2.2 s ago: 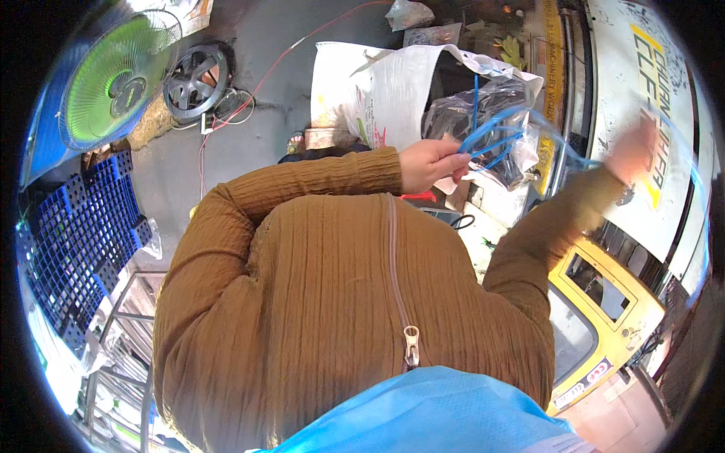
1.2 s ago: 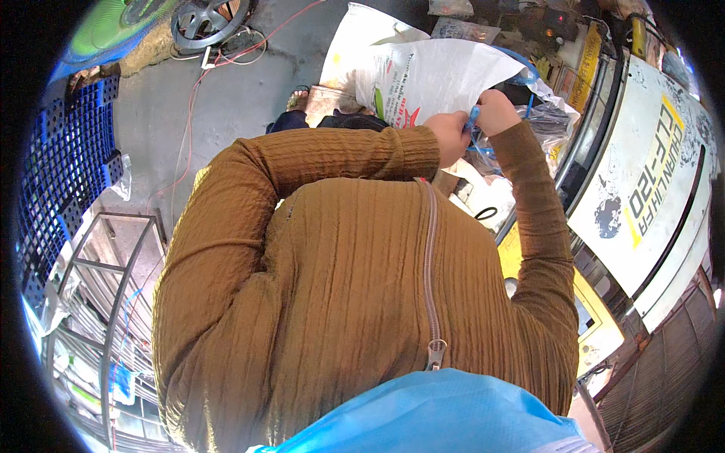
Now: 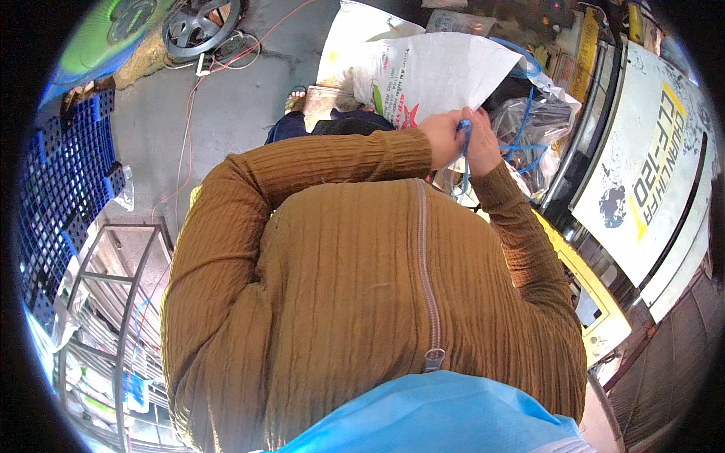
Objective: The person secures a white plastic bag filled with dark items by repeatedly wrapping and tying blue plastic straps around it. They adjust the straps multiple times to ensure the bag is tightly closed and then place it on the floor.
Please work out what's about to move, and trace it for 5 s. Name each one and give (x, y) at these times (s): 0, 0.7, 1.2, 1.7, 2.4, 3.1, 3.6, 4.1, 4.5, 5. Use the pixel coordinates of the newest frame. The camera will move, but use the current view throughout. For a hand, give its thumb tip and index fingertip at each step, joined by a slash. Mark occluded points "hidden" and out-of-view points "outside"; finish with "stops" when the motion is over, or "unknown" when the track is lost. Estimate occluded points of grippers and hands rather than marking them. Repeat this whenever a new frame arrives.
white plastic sack filled with dark items: (464, 91) (464, 87) (468, 86) (476, 104) (476, 104) (467, 100) (474, 100) (480, 108) (497, 100) (508, 107)
blue plastic strap: (464, 136) (465, 136) (445, 119) (443, 104) (527, 89) (539, 97) (584, 137) (587, 143) (602, 165) (585, 169)
left hand: (467, 129)/(467, 125) (468, 131)/(458, 129) (444, 93)/(436, 100) (437, 104)/(434, 95) (497, 109)/(498, 120) (508, 95)/(495, 124) (570, 132)/(552, 155) (574, 139)/(559, 163) (599, 159)/(584, 173) (582, 177)/(572, 182)
right hand: (465, 114)/(457, 107) (463, 93)/(443, 104) (456, 94)/(445, 106) (445, 81)/(439, 78) (641, 176)/(666, 144) (502, 140)/(497, 121) (492, 133)/(488, 116) (490, 121)/(502, 100) (484, 127)/(486, 101) (505, 131)/(518, 113)

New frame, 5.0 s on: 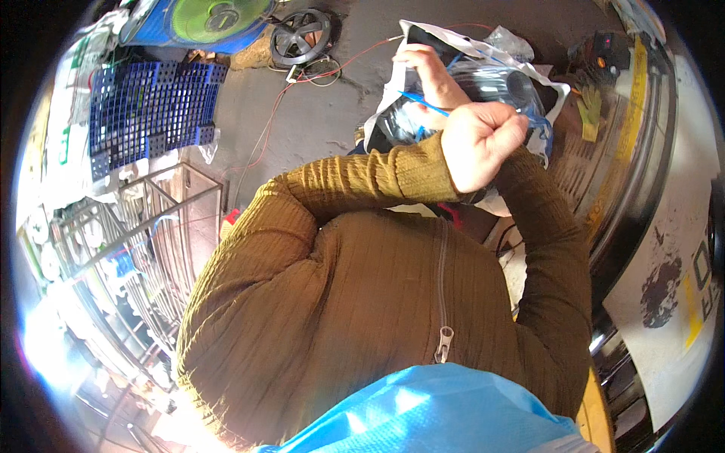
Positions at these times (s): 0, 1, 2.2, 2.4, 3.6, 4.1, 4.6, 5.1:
white plastic sack filled with dark items: (467, 96) (486, 116) (467, 128) (470, 135) (469, 135) (474, 131) (466, 120) (472, 123)
blue plastic strap: (527, 119) (540, 157) (532, 161) (530, 173) (539, 173) (539, 176) (540, 164) (545, 177)
small black cutters: hidden hidden hidden (457, 271) (527, 232) (533, 215) (528, 231) (518, 219)
left hand: (521, 129)/(512, 150) (531, 162)/(522, 167) (526, 161)/(515, 150) (528, 177)/(524, 162) (518, 188)/(508, 169) (518, 192)/(507, 173) (511, 187)/(506, 173) (517, 199)/(512, 191)
right hand: (414, 95)/(399, 60) (474, 193)/(489, 159) (499, 228)/(506, 224) (465, 271)/(463, 264) (515, 227)/(520, 217) (524, 206)/(525, 197) (517, 223)/(520, 214) (507, 211)/(507, 206)

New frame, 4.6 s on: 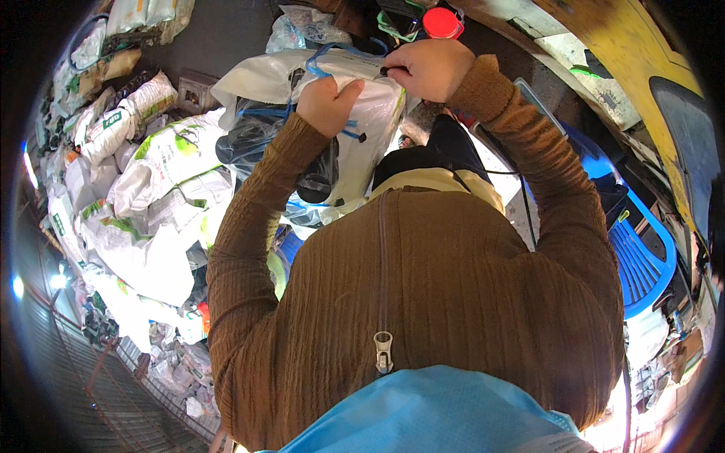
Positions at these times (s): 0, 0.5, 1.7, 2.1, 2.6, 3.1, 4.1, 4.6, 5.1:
white plastic sack filled with dark items: (315, 130) (312, 129) (290, 114) (290, 145) (290, 145) (290, 149) stops
blue plastic strap: (319, 59) (320, 60) (331, 71) (276, 163) (180, 223) (173, 187) (190, 181) (192, 189) (194, 196)
small black cutters: (387, 71) (379, 86) hidden (575, 68) stops
left hand: (357, 87)/(347, 90) (359, 87)/(359, 87) (343, 108)/(330, 124) (257, 199)/(270, 197) (203, 244)/(212, 245) (208, 247)/(218, 247) (209, 252)/(220, 256) (205, 248)/(216, 250) (203, 245)/(213, 249)
right hand: (396, 75)/(391, 65) (384, 90)/(385, 84) (505, 27)/(505, 12) (346, 56)/(350, 59) unknown

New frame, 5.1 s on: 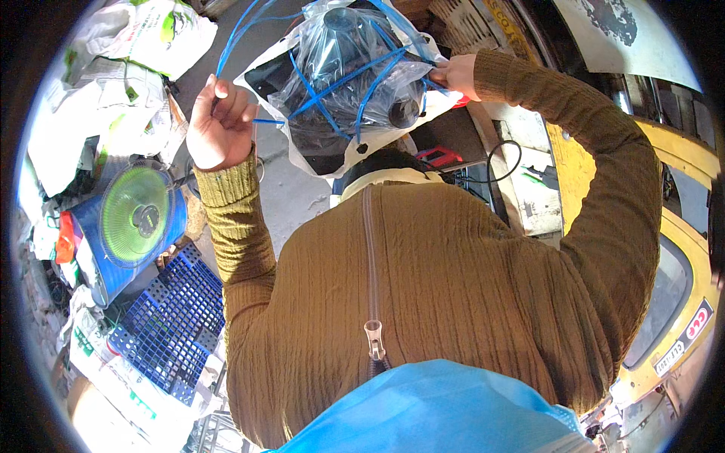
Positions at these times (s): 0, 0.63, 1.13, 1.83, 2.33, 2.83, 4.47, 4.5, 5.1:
white plastic sack filled with dark items: (346, 85) (357, 80) (359, 75) (376, 68) (376, 68) (376, 68) (379, 61) (371, 62) (260, 120)
blue plastic strap: (240, 32) (314, 6) outside (429, 58) (478, 43) (435, 14) outside outside (292, 37)
small black cutters: (535, 173) (535, 173) (535, 173) (535, 173) (535, 173) (535, 173) (513, 157) (510, 152) (467, 150)
left hand: (207, 82)/(219, 94) (279, 44)/(286, 62) (301, 38)/(306, 55) (345, 40)/(338, 54) (472, 67)/(462, 76) (431, 29)/(419, 50) (387, 10)/(394, 38) (391, 10)/(397, 38) outside/(270, 11)
right hand: (454, 90)/(449, 87) (448, 82)/(439, 81) (435, 82)/(431, 76) (582, 88)/(572, 90) unknown

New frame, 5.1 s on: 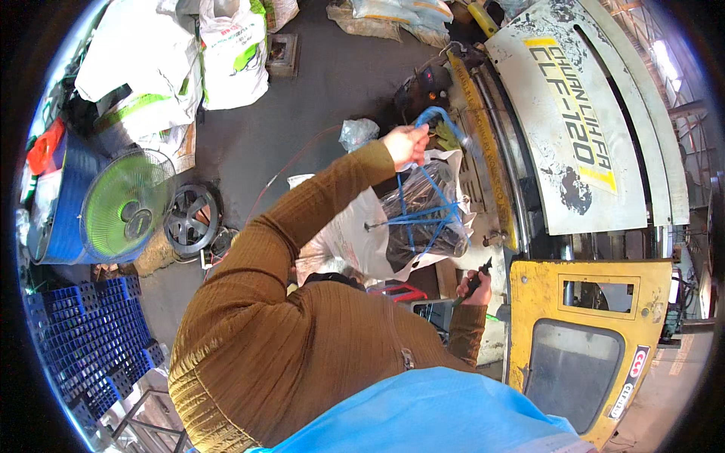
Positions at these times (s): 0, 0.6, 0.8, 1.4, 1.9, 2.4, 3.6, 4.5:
blue plastic strap: (424, 170) (406, 195) (415, 202) (405, 200) (358, 171) (344, 165) (344, 163) (343, 182)
small black cutters: (476, 280) (451, 231) (436, 228) (419, 205) (435, 194) (414, 182) (401, 179) (488, 313)
left hand: (427, 127)/(420, 143) (378, 184)/(372, 169) (382, 178)/(378, 175) (388, 173)/(387, 170) (339, 173)/(335, 168) (340, 177)/(328, 181) (345, 174)/(332, 180) (313, 156)/(306, 159)
right hand: (482, 271)/(479, 270) (449, 243)/(452, 232) (439, 242)/(442, 229) (420, 201)/(422, 194) (402, 192)/(398, 180) (379, 186)/(372, 183) (358, 186)/(358, 181) (476, 313)/(477, 314)

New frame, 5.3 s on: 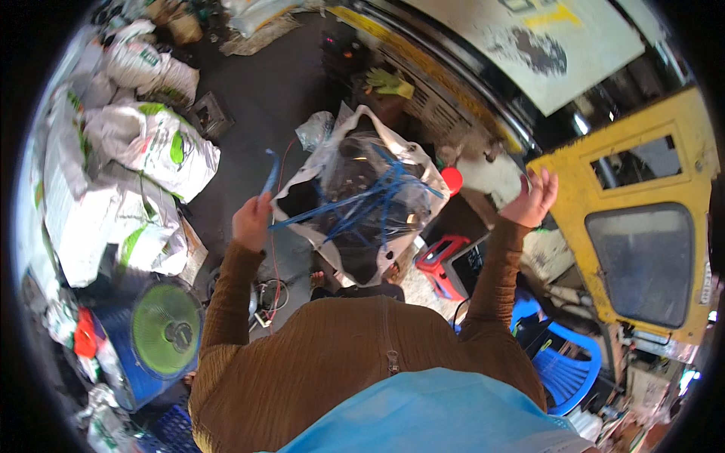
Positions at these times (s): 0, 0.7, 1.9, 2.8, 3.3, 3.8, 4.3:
white plastic sack filled with dark items: (362, 195) (362, 195) (350, 215) (353, 216) (353, 217) (350, 217) (346, 218)
blue plastic strap: (317, 212) (296, 225) (313, 188) (317, 183) stops
left hand: (266, 196)/(265, 209) (282, 229)/(283, 229) (292, 203)/(292, 192) (292, 199)/(299, 190) (294, 199)/(299, 189) (292, 204)/(297, 198) (289, 207)/(292, 198)
right hand: (539, 183)/(550, 175) (294, 231)/(285, 210) (314, 191)/(317, 182) (318, 212)/(320, 194) (316, 206)/(323, 192) (313, 224)/(323, 189) (325, 199)/(320, 194)

